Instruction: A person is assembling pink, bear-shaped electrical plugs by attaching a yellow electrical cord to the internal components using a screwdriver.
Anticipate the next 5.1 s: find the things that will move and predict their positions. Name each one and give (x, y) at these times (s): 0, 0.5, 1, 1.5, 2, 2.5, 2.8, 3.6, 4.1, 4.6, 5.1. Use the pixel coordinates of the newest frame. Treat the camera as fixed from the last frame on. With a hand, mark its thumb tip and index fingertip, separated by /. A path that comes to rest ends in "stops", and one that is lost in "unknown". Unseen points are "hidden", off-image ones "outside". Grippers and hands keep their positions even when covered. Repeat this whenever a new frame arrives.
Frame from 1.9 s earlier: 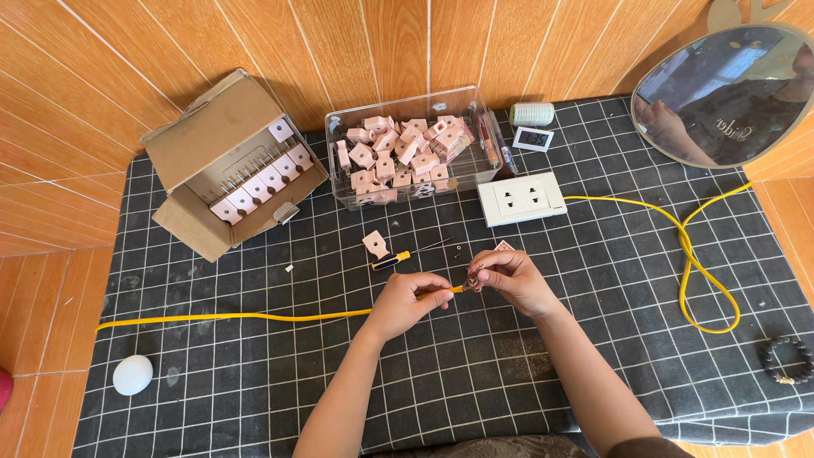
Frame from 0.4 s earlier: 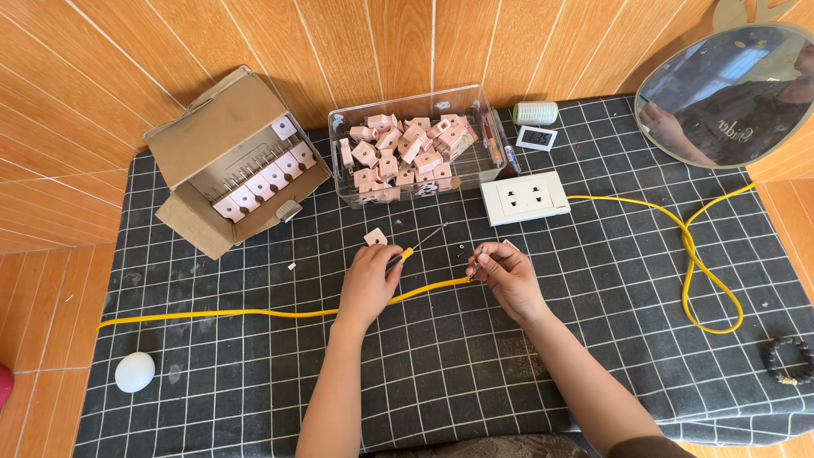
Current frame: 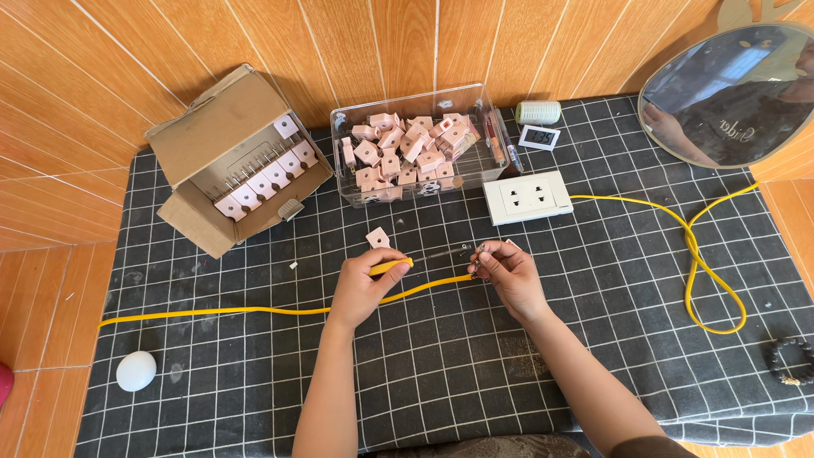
yellow and black screwdriver: (408, 261) (413, 270) (415, 268) (416, 271) (423, 268) (422, 270) (421, 269) (416, 271) (434, 277) stops
left hand: (408, 264)/(408, 259) (414, 272)/(414, 267) (411, 271)/(414, 266) (405, 263)/(411, 259) (414, 270)/(424, 265) (417, 273)/(427, 263) (414, 268)/(421, 263) (421, 279)/(428, 268) (440, 281)/(441, 278) (440, 274)/(442, 276) (442, 274)/(442, 276)
right hand: (482, 254)/(477, 250) (481, 254)/(477, 251) (476, 258)/(474, 255) (477, 257)/(474, 253) (479, 254)/(477, 251) (479, 254)/(477, 251) (479, 254)/(478, 250) (484, 251)/(479, 250) (484, 252)/(480, 250) (478, 284)/(482, 271) (482, 258)/(479, 251)

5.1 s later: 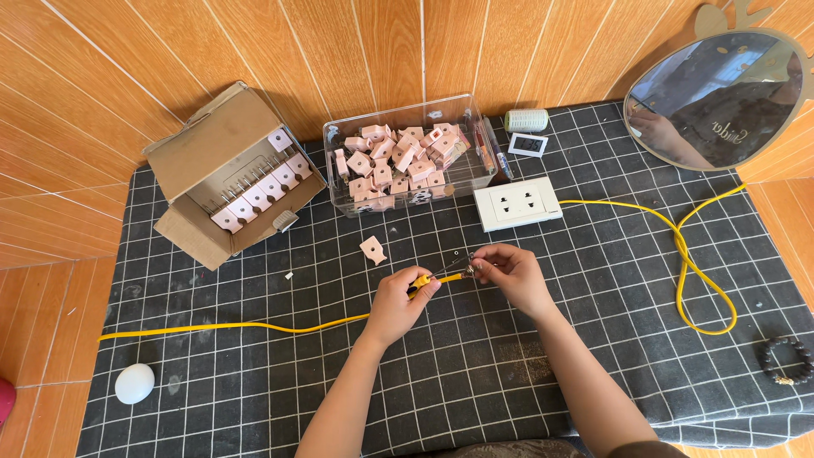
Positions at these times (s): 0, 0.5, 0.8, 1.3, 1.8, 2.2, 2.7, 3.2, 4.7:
yellow and black screwdriver: (427, 279) (430, 280) (431, 280) (430, 280) (428, 279) (429, 280) (434, 283) (434, 283) (409, 273)
yellow electrical cord: (287, 329) (288, 339) (289, 339) (289, 340) (288, 341) (288, 343) (289, 347) (290, 346) (285, 321)
left hand: (435, 280)/(436, 282) (439, 285)/(441, 293) (441, 285)/(443, 291) (440, 283)/(441, 291) (440, 283)/(441, 292) (441, 283)/(443, 293) (448, 286)/(450, 295) (448, 285)/(450, 294) (408, 284)/(405, 271)

